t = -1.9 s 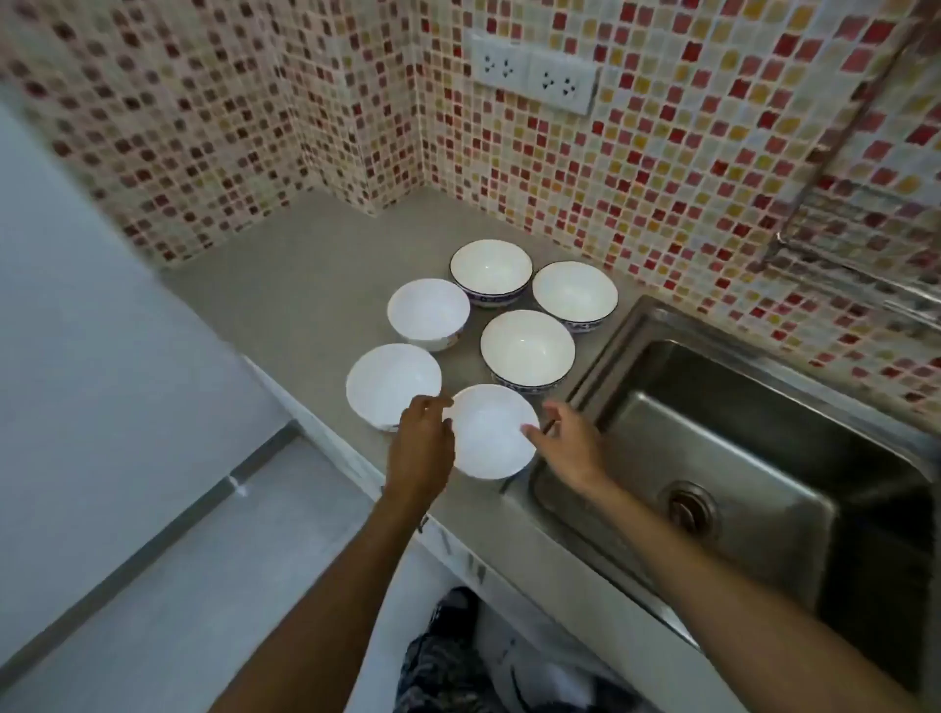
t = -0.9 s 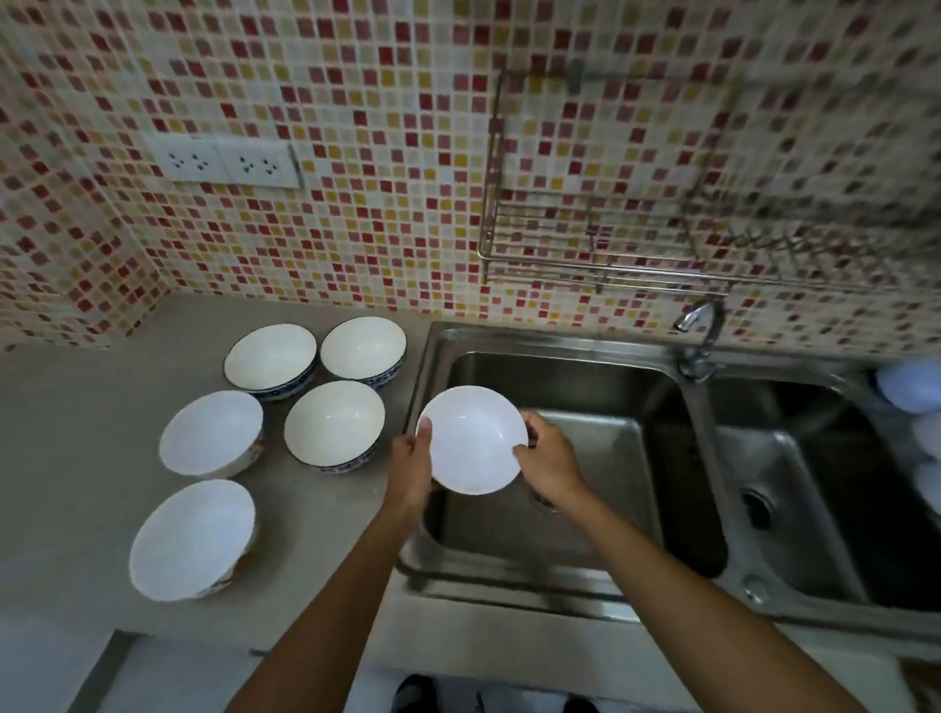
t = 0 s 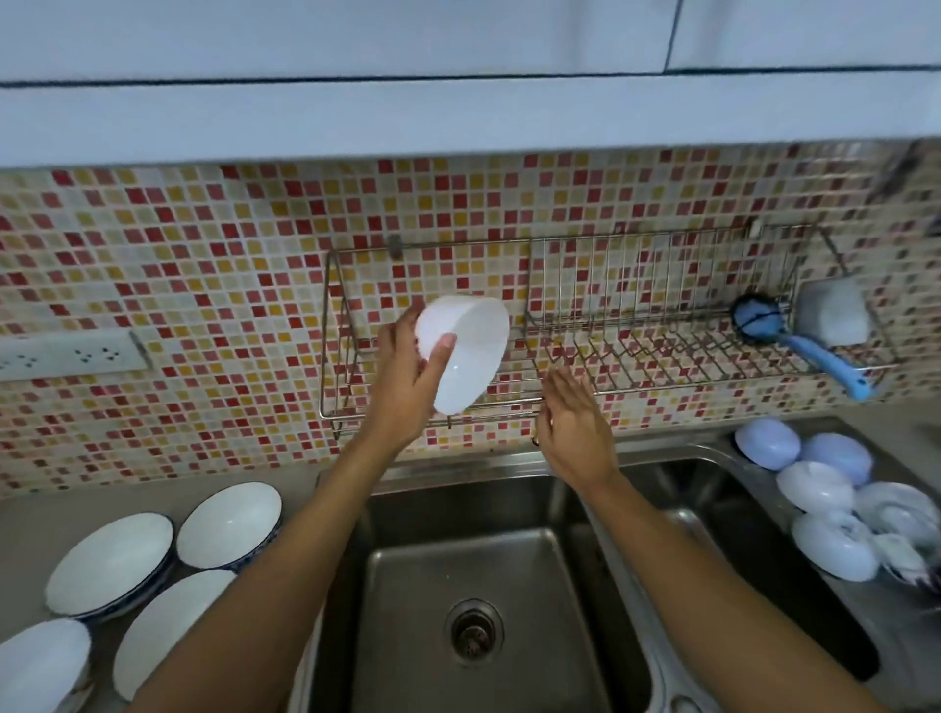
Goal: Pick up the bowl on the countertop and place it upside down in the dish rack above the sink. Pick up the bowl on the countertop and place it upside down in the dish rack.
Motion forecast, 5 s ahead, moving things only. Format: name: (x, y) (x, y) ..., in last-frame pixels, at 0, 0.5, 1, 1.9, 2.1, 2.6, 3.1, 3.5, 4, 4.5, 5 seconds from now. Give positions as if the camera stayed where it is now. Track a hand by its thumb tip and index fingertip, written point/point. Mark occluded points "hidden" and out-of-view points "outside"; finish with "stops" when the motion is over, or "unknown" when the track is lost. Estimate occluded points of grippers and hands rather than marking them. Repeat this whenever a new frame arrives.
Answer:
white bowl with red and green print: (463, 351) (487, 359) (485, 361) (492, 365) (497, 364) stops
white bowl with small cartoon print: outside outside outside outside outside outside outside outside outside (221, 621) (349, 494)
left hand: (455, 339)/(427, 302) (508, 390)/(499, 330) (498, 393)/(499, 339) (491, 370)/(488, 348) (498, 376)/(496, 344) (483, 418)/(470, 372) (198, 608)/(153, 567) outside outside (145, 603)/(153, 599) (285, 459)/(318, 477)
right hand: (542, 404)/(548, 381) (538, 405)/(546, 377) (539, 407)/(546, 380) (538, 410)/(546, 383) (538, 409)/(546, 383) (515, 431)/(550, 380) (272, 643)/(286, 570) outside outside (279, 612)/(272, 570) (427, 434)/(417, 443)

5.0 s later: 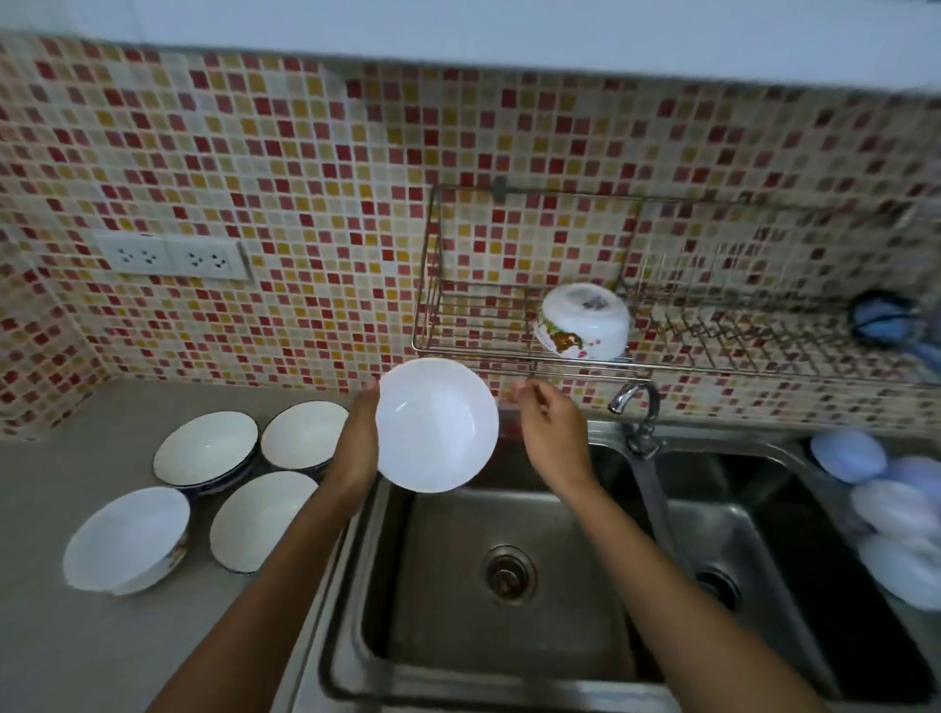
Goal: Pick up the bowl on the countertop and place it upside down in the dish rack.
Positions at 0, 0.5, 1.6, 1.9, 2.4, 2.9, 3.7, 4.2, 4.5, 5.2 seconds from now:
white bowl with small cartoon print: (435, 425) (491, 292) (494, 321) (493, 321) (480, 311) stops
white bowl with cartoon bears: (128, 541) (128, 541) (128, 541) (128, 541) (128, 541) (128, 541) (128, 541) (128, 541) (128, 541) (162, 506)
left hand: (384, 381)/(409, 404) (449, 251)/(437, 244) (519, 340)/(527, 304) (515, 333)/(515, 305) (520, 334)/(508, 294) (523, 338)/(499, 298) (477, 397)/(463, 342) (192, 486)/(151, 451) (76, 533)/(35, 527) (89, 505)/(94, 496)
right hand: (520, 381)/(507, 388) (572, 346)/(567, 333) (565, 361)/(569, 345) (565, 360)/(569, 346) (564, 360)/(572, 342) (550, 354)/(579, 342) (513, 404)/(559, 360) (253, 527)/(273, 474) (152, 533)/(171, 489) (196, 508)/(209, 477)

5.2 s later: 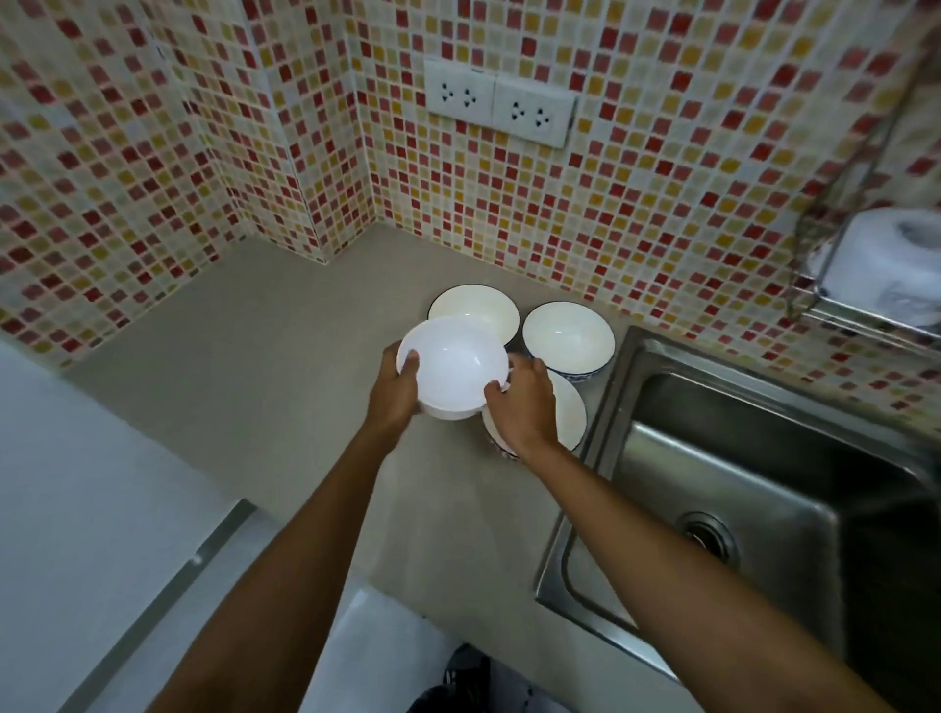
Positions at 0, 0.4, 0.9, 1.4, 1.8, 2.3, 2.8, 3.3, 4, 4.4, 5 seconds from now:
white bowl with cartoon bears: (453, 368) (637, 368) (906, 372) outside outside outside outside outside stops
white bowl with blue floral band: (556, 413) (556, 413) (556, 413) (556, 413) (556, 413) (556, 413) (556, 413) (556, 413) (556, 413) (556, 413) (574, 434)
left hand: (415, 350)/(408, 340) (612, 330)/(609, 323) (927, 328)/(902, 317) outside outside outside outside outside (734, 398)/(693, 337) (509, 409)/(479, 388) (520, 435)/(516, 430)
right hand: (493, 383)/(502, 356) (698, 404)/(707, 378) outside outside outside outside outside outside (754, 490)/(780, 451) (577, 426)/(606, 406) (611, 470)/(602, 450)

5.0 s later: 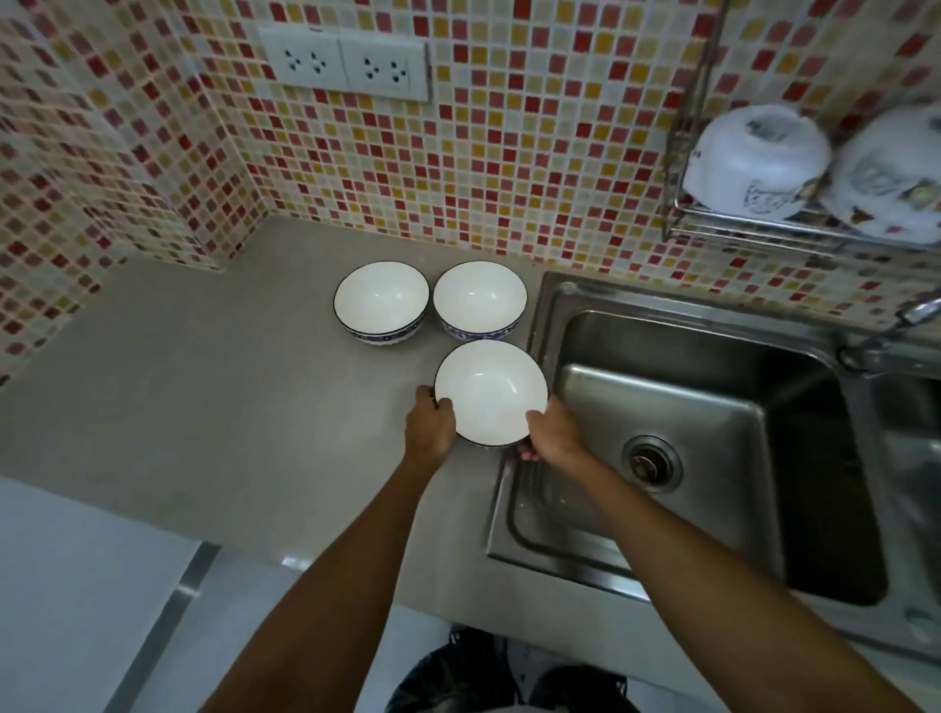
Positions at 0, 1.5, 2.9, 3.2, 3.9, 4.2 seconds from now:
white bowl with blue floral band: (491, 393) outside (806, 143) (791, 151) (776, 161) (767, 164)
left hand: (443, 405)/(442, 401) outside (800, 212)/(847, 128) (792, 218)/(844, 136) (799, 187)/(796, 120) (819, 172)/(817, 107)
right hand: (536, 418)/(529, 401) outside (886, 261)/(900, 229) (868, 265)/(895, 233) (884, 250)/(892, 236) (870, 249)/(902, 224)

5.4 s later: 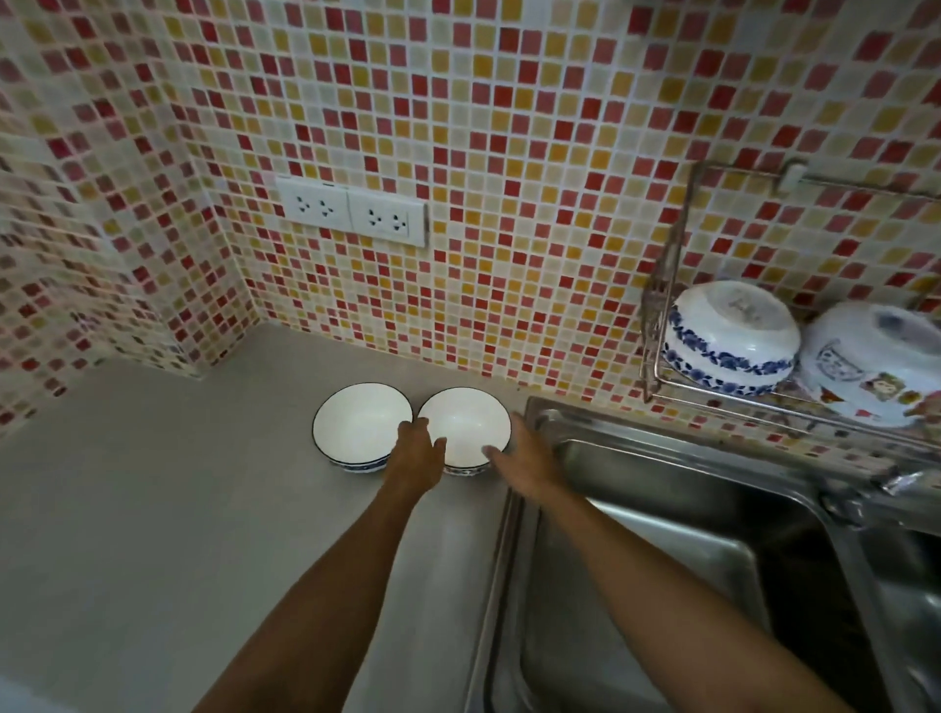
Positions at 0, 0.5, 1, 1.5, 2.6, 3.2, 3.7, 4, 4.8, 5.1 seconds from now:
white bowl with blue floral band: (465, 429) (467, 431) (543, 484) (741, 524) outside (896, 350) (884, 357) (874, 359) stops
left hand: (443, 437)/(423, 422) (426, 448)/(418, 424) (506, 447)/(503, 448) (686, 459)/(699, 464) outside (921, 414)/outside (905, 417)/outside (877, 374)/(837, 320) (692, 410)/(659, 348) (441, 398)/(411, 355)
right hand: (480, 451)/(505, 417) (494, 460)/(500, 444) (578, 524)/(573, 508) (885, 489)/(867, 466) outside outside outside outside (737, 431)/(758, 381) (513, 445)/(528, 398)

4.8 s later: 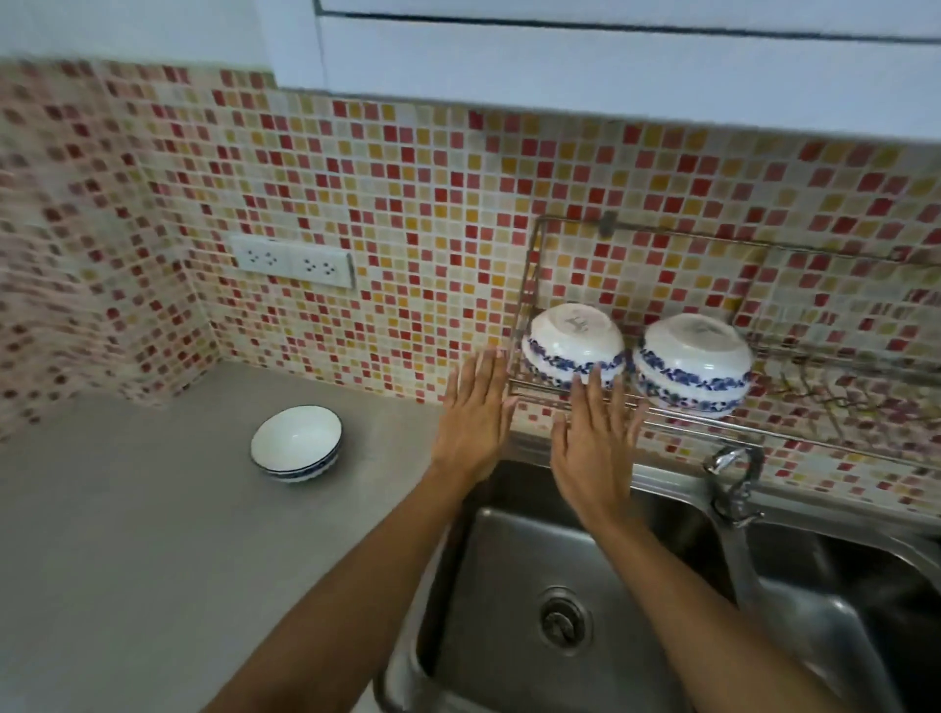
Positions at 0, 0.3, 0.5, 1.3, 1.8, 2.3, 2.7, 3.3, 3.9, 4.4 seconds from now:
white bowl with blue floral band: (297, 442) (297, 442) (297, 442) (306, 448) (366, 466) (480, 486) (551, 429) (602, 287) (588, 300) (583, 327)
left hand: (512, 396)/(497, 352) (335, 403)/(315, 370) (269, 426)/(247, 405) (263, 451)/(269, 445) (325, 432)/(328, 442) (439, 435)/(462, 439) (494, 376)/(520, 384) (610, 252)/(571, 220) (616, 354)/(615, 291) (606, 379)/(610, 317)
right hand: (557, 415)/(577, 377) (395, 441)/(412, 404) (333, 443)/(368, 410) (337, 461)/(347, 454) (403, 491)/(409, 475) (521, 522)/(520, 502) (601, 442)/(595, 436) (677, 384)/(711, 351) (680, 384)/(712, 348) (670, 385)/(711, 347)

